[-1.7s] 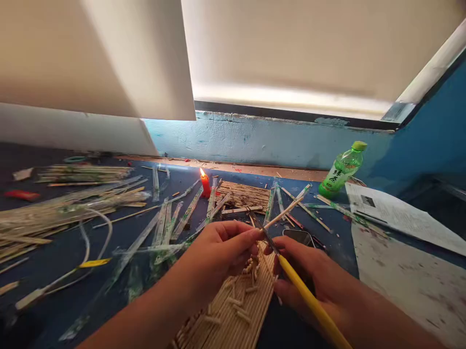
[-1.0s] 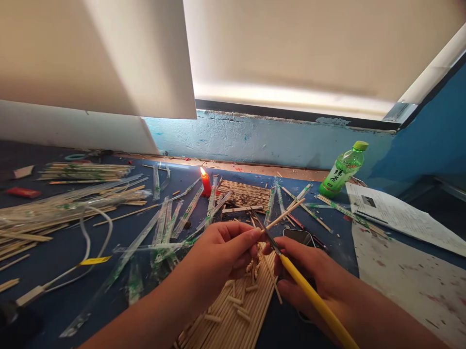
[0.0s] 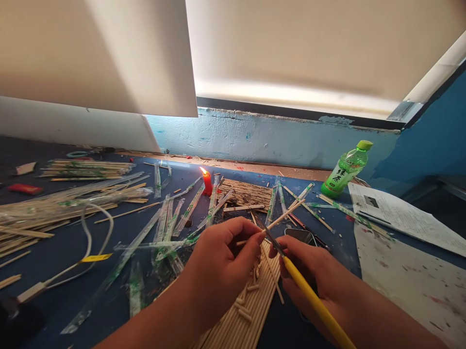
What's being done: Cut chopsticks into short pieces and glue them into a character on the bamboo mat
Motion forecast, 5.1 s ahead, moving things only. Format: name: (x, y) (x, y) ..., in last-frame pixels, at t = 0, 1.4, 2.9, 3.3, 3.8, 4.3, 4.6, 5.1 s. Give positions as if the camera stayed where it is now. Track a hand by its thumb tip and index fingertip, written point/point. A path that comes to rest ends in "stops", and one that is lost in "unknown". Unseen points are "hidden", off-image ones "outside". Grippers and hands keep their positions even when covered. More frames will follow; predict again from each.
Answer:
scissors with yellow and red handles: (291, 269) (293, 269) (319, 214) (337, 220) stops
wooden chopstick: (281, 217) (281, 215) (270, 209) (275, 250) (277, 255) (275, 242) (279, 231) (280, 259)
left hand: (271, 237)/(269, 248) (259, 239)/(262, 242) (263, 225)/(257, 237) (268, 258)/(261, 269) (267, 266)/(264, 272) (264, 244)/(256, 262) (265, 234)/(262, 256) (283, 247)/(280, 287)
right hand: (283, 290)/(266, 257) (277, 283)/(272, 272) (322, 210)/(324, 195) (289, 251)/(276, 249) (293, 257)/(279, 255) (285, 247)/(282, 252) (289, 242)/(284, 253) (288, 263)/(273, 264)

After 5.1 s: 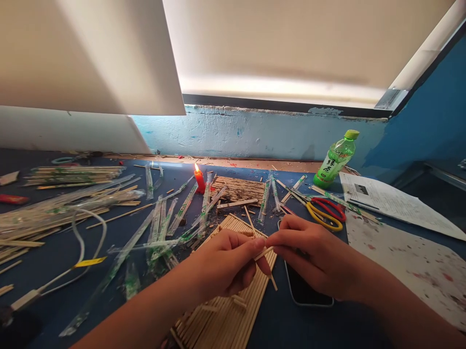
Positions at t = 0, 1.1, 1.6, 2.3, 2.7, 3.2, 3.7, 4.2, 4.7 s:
wooden chopstick: (269, 249) (268, 238) (281, 226) (291, 225) (320, 209) (411, 258) (395, 257) (401, 249) (393, 254)
left hand: (272, 237)/(270, 275) (268, 235)/(271, 255) (263, 231)/(267, 250) (274, 242)/(273, 259) (283, 262)/(284, 273) outside outside/(395, 313) outside/(392, 311) outside/(391, 311)
right hand: (277, 252)/(264, 254) (275, 240)/(267, 243) (276, 233)/(274, 211) (272, 232)/(268, 236) (294, 214)/(292, 220) (391, 265)/(384, 269) (386, 264)/(377, 267) (388, 256)/(383, 260) (387, 256)/(381, 259)

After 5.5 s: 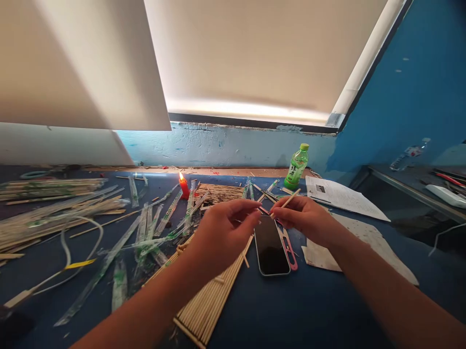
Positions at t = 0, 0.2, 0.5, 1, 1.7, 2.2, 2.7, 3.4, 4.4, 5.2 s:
wooden chopstick: (288, 201) (260, 199) (251, 207) (250, 209) (244, 212) (244, 212) (244, 213) (244, 215) (236, 211) (240, 209)
left hand: (265, 217)/(265, 209) (253, 219)/(253, 212) (247, 220)/(246, 217) (250, 224)/(251, 233) (251, 229)/(252, 239) (252, 231)/(250, 242) (252, 231)/(251, 240) (253, 234)/(252, 246) (245, 229)/(237, 242) (247, 228)/(243, 240)
right hand: (275, 213)/(273, 213) (246, 213)/(247, 216) (243, 218)/(242, 220) (242, 222)/(243, 225) (240, 224)/(242, 229) (240, 220)/(241, 230) (243, 223)/(243, 223) (243, 230)/(242, 229) (243, 244)/(237, 220) (243, 237)/(240, 225)

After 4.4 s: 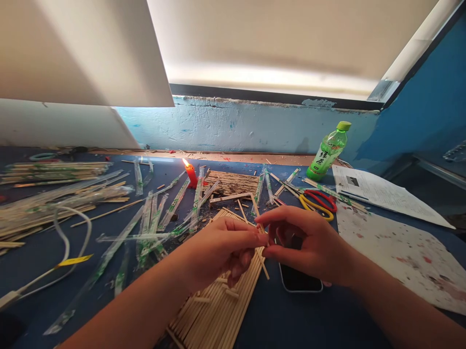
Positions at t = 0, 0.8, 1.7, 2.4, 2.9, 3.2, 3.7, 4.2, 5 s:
scissors with yellow and red handles: (312, 200) (312, 200) (303, 197) (308, 188) (273, 235) (273, 236) (272, 237) (276, 239) (277, 240)
wooden chopstick: (257, 212) (262, 210) (261, 207) (258, 200) (251, 194) (257, 192) (261, 193) stops
left hand: (270, 239)/(259, 259) (273, 238)/(267, 253) (276, 228)/(275, 237) (265, 225)/(265, 231) (246, 213)/(253, 207) (247, 214)/(253, 219) (243, 214)/(248, 224) (246, 216)/(253, 220) (253, 215)/(258, 217)
right hand: (266, 260)/(258, 225) (268, 249)/(263, 234) (306, 203)/(303, 194) (310, 199)/(312, 180) (268, 248)/(261, 208) (271, 250)/(261, 213) (268, 247)/(259, 220) (277, 249)/(268, 240) (261, 249)/(263, 244)

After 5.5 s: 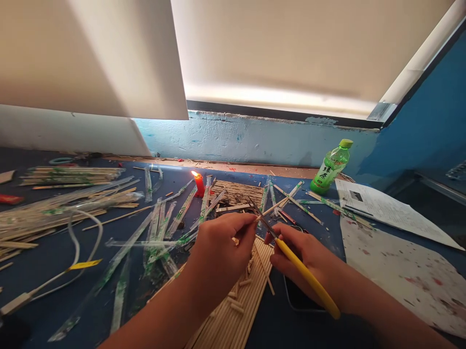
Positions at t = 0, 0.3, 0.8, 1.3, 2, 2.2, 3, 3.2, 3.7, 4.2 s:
left hand: (256, 227)/(263, 224) (258, 231)/(265, 224) (261, 215)/(263, 221) (266, 222)/(264, 227) (266, 224)/(265, 227) (267, 224)/(265, 228) (269, 223)/(266, 228) (270, 224)/(266, 227) (267, 220)/(267, 231) (272, 224)/(266, 230)
right hand: (270, 254)/(272, 253) (277, 258)/(280, 262) (274, 251)/(276, 252) (272, 258)/(278, 259) (273, 257)/(278, 258) (277, 257)/(279, 258) (271, 256)/(276, 256) (277, 259)/(278, 259) (270, 258)/(275, 252) (278, 255)/(280, 257)

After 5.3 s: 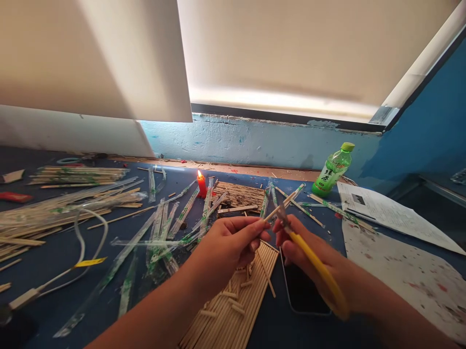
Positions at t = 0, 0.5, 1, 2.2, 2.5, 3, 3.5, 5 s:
scissors with yellow and red handles: (300, 242) (316, 219) (333, 228) stops
wooden chopstick: (281, 207) (277, 210) (276, 233) (279, 250) (331, 217) (384, 256) (378, 252) (286, 238)
left hand: (269, 220)/(272, 231) (266, 223)/(263, 234) (267, 234)/(267, 242) (279, 236)/(283, 275) (278, 231)/(280, 263) (283, 240)/(285, 251) (286, 247)/(288, 255) (287, 243)/(291, 258)
right hand: (282, 245)/(275, 238) (318, 222)/(315, 209) (285, 237)/(280, 237) (282, 252)/(280, 251) (326, 226)/(323, 221) (369, 253)/(364, 258) (369, 254)/(364, 263) (281, 240)/(281, 244)

